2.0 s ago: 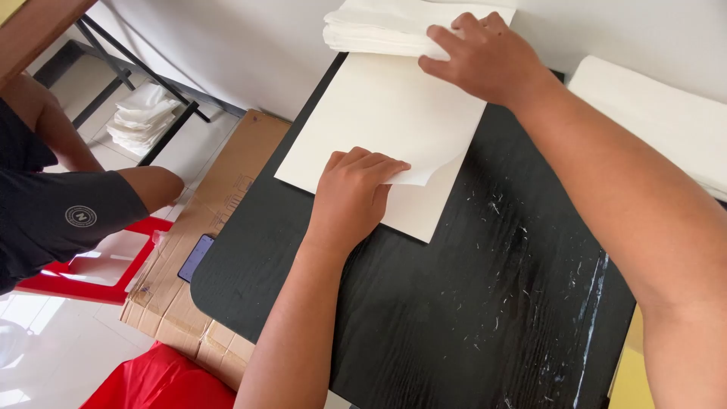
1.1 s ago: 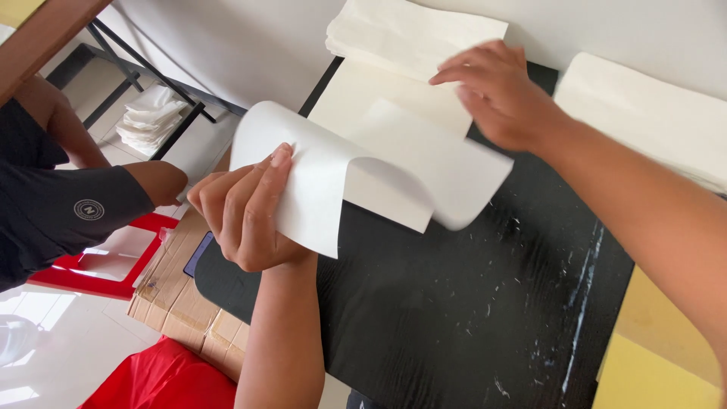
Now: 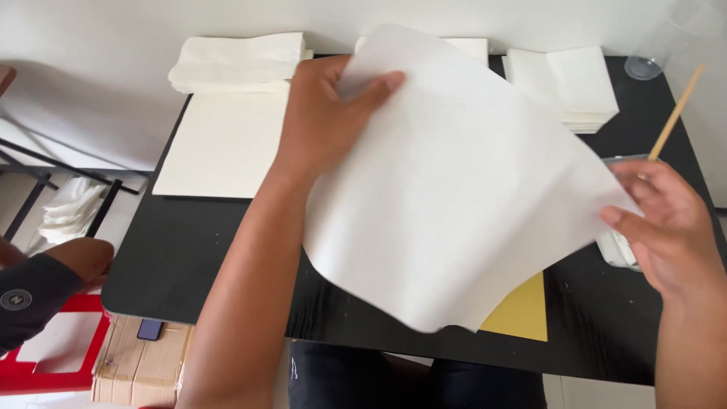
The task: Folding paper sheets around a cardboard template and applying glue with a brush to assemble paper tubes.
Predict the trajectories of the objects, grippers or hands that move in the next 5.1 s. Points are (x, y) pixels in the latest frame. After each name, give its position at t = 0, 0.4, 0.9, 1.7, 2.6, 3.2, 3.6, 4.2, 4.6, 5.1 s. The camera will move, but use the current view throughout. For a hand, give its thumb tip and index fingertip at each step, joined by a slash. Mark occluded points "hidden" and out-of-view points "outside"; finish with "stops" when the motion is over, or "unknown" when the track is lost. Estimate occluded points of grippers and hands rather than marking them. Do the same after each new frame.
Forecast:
white paper sheet: (454, 187) (463, 146) (582, 147) (617, 143) (521, 178) (487, 190) (450, 201) (465, 191) stops
yellow and brown cardboard template: (517, 307) (517, 307) (517, 307) (491, 229) (289, 224) (469, 259) (461, 259) (467, 259) stops
left hand: (398, 77)/(370, 106) (361, 78)/(356, 104) (410, 171)/(401, 148) (457, 135)/(457, 139) (135, 73)/(132, 56) (447, 141)/(449, 140) (435, 154)/(443, 145) (445, 159)/(445, 149) (440, 162)/(438, 154) (452, 162)/(443, 142)
right hand: (605, 214)/(615, 173) (562, 171)/(554, 150) (726, 149)/(721, 142) outside (619, 174)/(619, 161) (554, 189)/(596, 127) (518, 207)/(517, 178) (525, 191)/(523, 168) (525, 188)/(523, 167) (535, 186)/(522, 168)

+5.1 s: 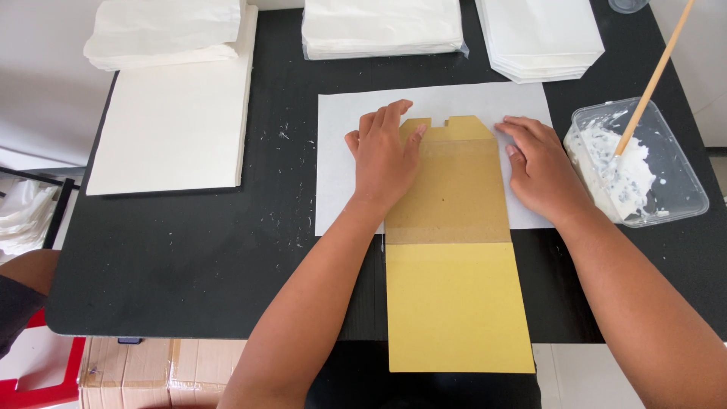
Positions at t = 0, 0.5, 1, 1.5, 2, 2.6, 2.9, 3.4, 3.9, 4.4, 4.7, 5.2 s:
yellow and brown cardboard template: (449, 234) (452, 234) (453, 226) (452, 221) stops
left hand: (420, 129)/(409, 107) (495, 359)/(543, 318) (490, 371)/(523, 295) (489, 365)/(521, 290) (484, 262)/(487, 186) (468, 259)/(466, 190) (466, 265)/(466, 193) (463, 271)/(465, 200) (464, 270)/(465, 198) (418, 172)/(427, 136) (425, 189)/(422, 135) (425, 189)/(416, 132)
right hand: (510, 147)/(496, 128) (518, 147)/(500, 127) (518, 150)/(500, 127) (519, 150)/(502, 127) (517, 148)/(503, 126) (512, 149)/(501, 126) (513, 150)/(501, 126) (513, 147)/(501, 126) (512, 149)/(502, 126) (526, 139)/(514, 115) (526, 137)/(520, 110) (503, 146)/(516, 110)

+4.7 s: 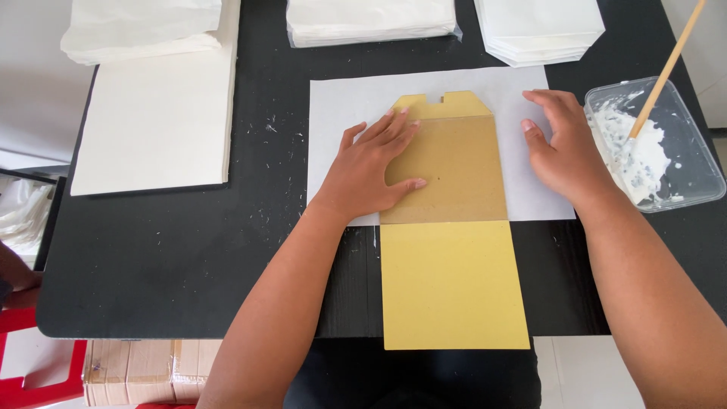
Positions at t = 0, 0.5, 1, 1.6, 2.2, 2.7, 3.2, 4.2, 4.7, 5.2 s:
white paper sheet: (435, 144) (435, 144) (437, 144) (423, 147) (419, 146) (422, 146) (423, 146) (423, 142) (417, 149) (415, 146)
left hand: (422, 183)/(418, 124) (422, 182)/(412, 120) (423, 183)/(416, 121) (424, 182)/(419, 121) (447, 192)/(447, 151) (445, 195)/(449, 147) (496, 196)/(504, 155) (500, 190)/(516, 151) (499, 110)/(490, 65) (504, 154)/(499, 100)
right hand: (531, 123)/(524, 94) (506, 135)/(520, 94) (535, 135)/(576, 79) (446, 162)/(440, 121) (470, 159)/(451, 138) (481, 244)/(493, 197) stops

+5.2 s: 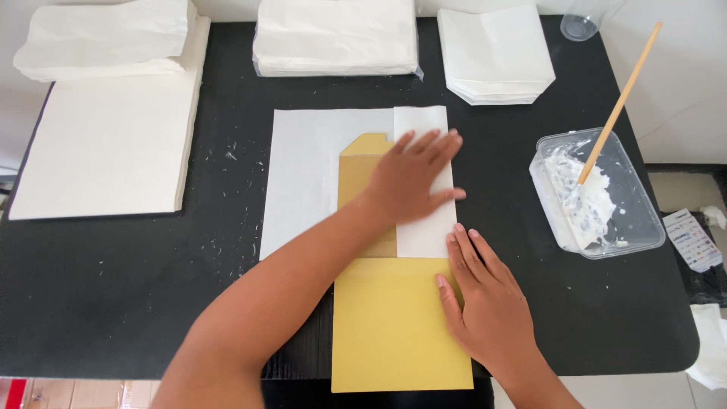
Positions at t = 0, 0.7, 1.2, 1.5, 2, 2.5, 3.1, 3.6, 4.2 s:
white paper sheet: (377, 180) (377, 182) (372, 185) (371, 183) (374, 184) (380, 182) (376, 183) (385, 183) (398, 185)
left hand: (463, 191)/(459, 138) (424, 274)/(439, 231) (419, 296)/(427, 255) (417, 298)/(424, 261) (337, 156)/(325, 135) (289, 118)/(286, 114) (309, 158)/(296, 148) (317, 180)/(312, 153) (384, 195)/(367, 125)
right hand: (441, 281)/(449, 237) (451, 277)/(449, 236) (461, 239)/(455, 201) (390, 164)/(385, 129) (377, 171)/(383, 136) (381, 169)/(383, 129) (388, 161)/(384, 134) (397, 178)/(383, 127) (401, 170)/(390, 128)

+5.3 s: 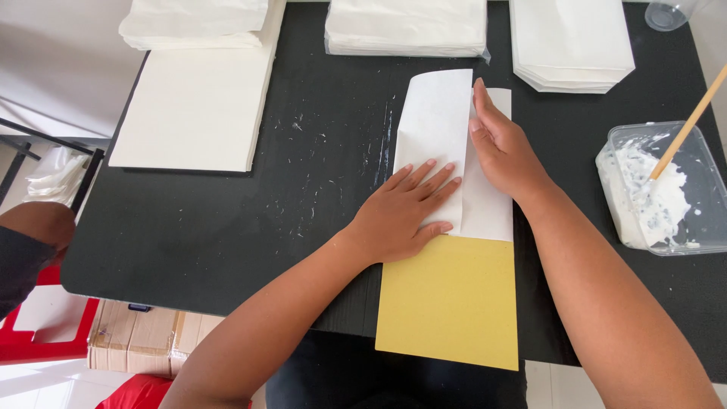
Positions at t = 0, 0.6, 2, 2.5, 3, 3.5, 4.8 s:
white paper sheet: (454, 157) (454, 158) (442, 156) (437, 160) (440, 160) (439, 161) (448, 159)
left hand: (452, 224)/(460, 182) (457, 216)/(466, 174) (458, 218)/(443, 176) (450, 220)/(439, 181) (454, 220)/(452, 177) (457, 221)/(458, 169) (455, 162)/(445, 121)
right hand: (475, 122)/(476, 85) (469, 127)/(472, 91) (396, 164)/(388, 147) (381, 148)/(391, 125) (389, 116)/(387, 105) (389, 82)/(386, 65) (454, 239)/(447, 204)

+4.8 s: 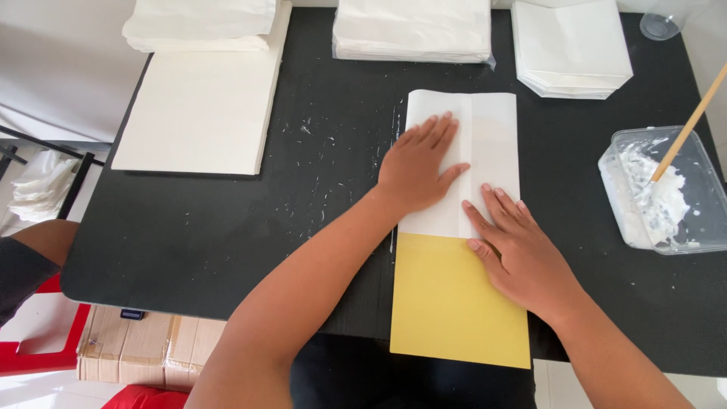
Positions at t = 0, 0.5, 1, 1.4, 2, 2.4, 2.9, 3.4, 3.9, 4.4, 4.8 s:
white paper sheet: (460, 162) (461, 163) (477, 171) (528, 190) stops
yellow and brown cardboard template: (459, 264) (459, 264) (474, 271) (529, 295) stops
left hand: (467, 165)/(455, 125) (468, 111)/(447, 70) (466, 278)/(448, 207) (499, 312)/(500, 244) (502, 162)/(491, 110) (511, 326)/(493, 243) (511, 155)/(486, 109) (510, 344)/(500, 263) (509, 148)/(490, 105) (521, 321)/(514, 249) (520, 156)/(501, 112)
right hand: (468, 241)/(459, 206) (474, 240)/(465, 202) (489, 253)/(479, 214) (545, 276)/(528, 236) (549, 277)/(533, 237) stops

